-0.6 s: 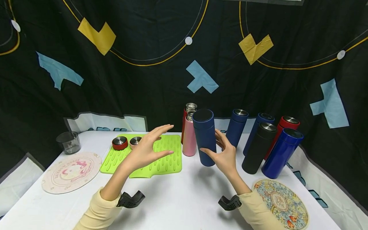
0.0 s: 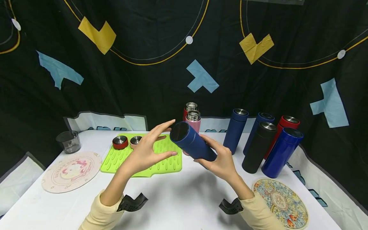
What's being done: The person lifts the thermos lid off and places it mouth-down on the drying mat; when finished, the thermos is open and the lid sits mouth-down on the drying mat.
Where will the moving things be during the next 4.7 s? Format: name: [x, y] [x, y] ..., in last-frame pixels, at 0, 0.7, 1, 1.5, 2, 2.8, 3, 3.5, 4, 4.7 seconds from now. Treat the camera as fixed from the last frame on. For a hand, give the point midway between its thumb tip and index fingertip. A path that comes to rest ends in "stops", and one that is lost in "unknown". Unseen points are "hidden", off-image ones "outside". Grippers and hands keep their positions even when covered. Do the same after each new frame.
navy thermos body: [199, 148] [197, 157] [198, 159] [199, 159] [197, 158] [200, 158] [200, 158] [202, 161] [200, 156] [201, 158]
navy lid with black top: [181, 134] [171, 148] [174, 151] [174, 150] [171, 150] [173, 152] [173, 152] [175, 156] [174, 150] [174, 151]
left hand: [171, 138] [172, 150] [174, 152] [175, 151] [174, 151] [174, 152] [174, 152] [173, 156] [174, 150] [173, 152]
right hand: [193, 148] [188, 156] [189, 159] [189, 159] [189, 158] [192, 159] stops

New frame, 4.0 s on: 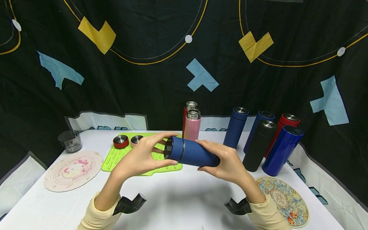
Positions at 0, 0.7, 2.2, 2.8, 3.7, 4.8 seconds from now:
navy lid with black top: [174, 149] [174, 150] [174, 152] [173, 150] [173, 149] [157, 135]
left hand: [174, 149] [173, 150] [173, 154] [172, 151] [171, 149] [155, 135]
right hand: [193, 156] [193, 158] [194, 158] [193, 158] [194, 158] [194, 145]

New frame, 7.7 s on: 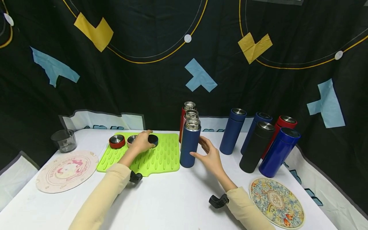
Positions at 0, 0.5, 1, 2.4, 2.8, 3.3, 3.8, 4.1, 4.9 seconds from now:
navy thermos body: [232, 135] [232, 135] [232, 135] [232, 134] [231, 135] [227, 137] [222, 138] [222, 141] [205, 154]
navy lid with steel top: [238, 114] [238, 114] [238, 114] [238, 114] [237, 115] [234, 113] [231, 110] [229, 112] [196, 128]
left hand: [150, 138] [148, 140] [142, 153] [134, 172] [134, 172] [139, 162] [154, 148] [162, 144] [167, 143]
right hand: [191, 144] [200, 145] [223, 137] [229, 127] [227, 127] [223, 128] [219, 129] [218, 131] [198, 146]

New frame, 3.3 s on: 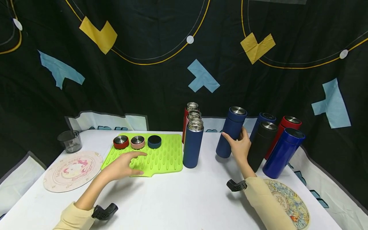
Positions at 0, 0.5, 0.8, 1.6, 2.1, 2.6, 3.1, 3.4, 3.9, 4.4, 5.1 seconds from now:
navy thermos body: [229, 137] [225, 139] [225, 141] [208, 155] [202, 166] [203, 171] [204, 168] [204, 166] [208, 171] [203, 163] [208, 171]
navy lid with steel top: [237, 114] [234, 111] [231, 112] [199, 128] [182, 148] [178, 155] [177, 152] [176, 153] [179, 160] [178, 153] [178, 160]
left hand: [142, 162] [157, 148] [165, 144] [170, 143] [175, 148] [178, 157] [176, 152] [176, 152] [177, 161] [177, 153] [179, 162]
right hand: [226, 128] [222, 129] [221, 131] [200, 147] [190, 159] [189, 164] [188, 162] [188, 162] [191, 165] [191, 162] [191, 166]

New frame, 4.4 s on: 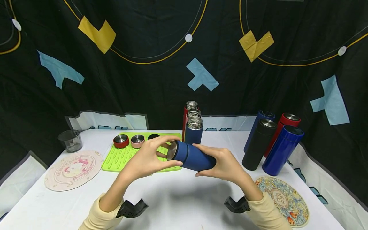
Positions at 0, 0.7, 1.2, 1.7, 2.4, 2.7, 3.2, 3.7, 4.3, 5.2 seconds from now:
navy thermos body: [202, 161] [207, 168] [202, 161] [209, 170] [203, 161] [208, 168] [204, 162] stops
navy lid with steel top: [177, 151] [178, 158] [176, 152] [179, 161] [177, 154] [179, 159] [178, 155] stops
left hand: [176, 152] [178, 160] [177, 153] [179, 163] [178, 155] [179, 161] [179, 156] stops

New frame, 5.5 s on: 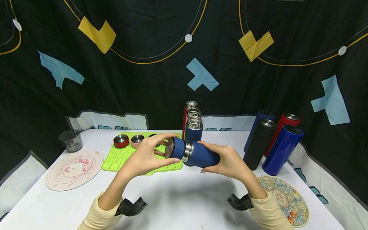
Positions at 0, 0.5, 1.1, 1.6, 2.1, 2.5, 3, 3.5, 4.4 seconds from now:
navy thermos body: [202, 155] [215, 150] [221, 135] [218, 130] [213, 127] [211, 128] stops
navy lid with steel top: [175, 148] [167, 142] [167, 136] [169, 137] [172, 137] stops
left hand: [174, 149] [166, 143] [165, 136] [168, 136] [170, 137] [171, 137] [170, 138] [168, 138] [156, 157]
right hand: [195, 157] [206, 144] [216, 129] [214, 122] [211, 120] [209, 121] [205, 122] [207, 130] [227, 140]

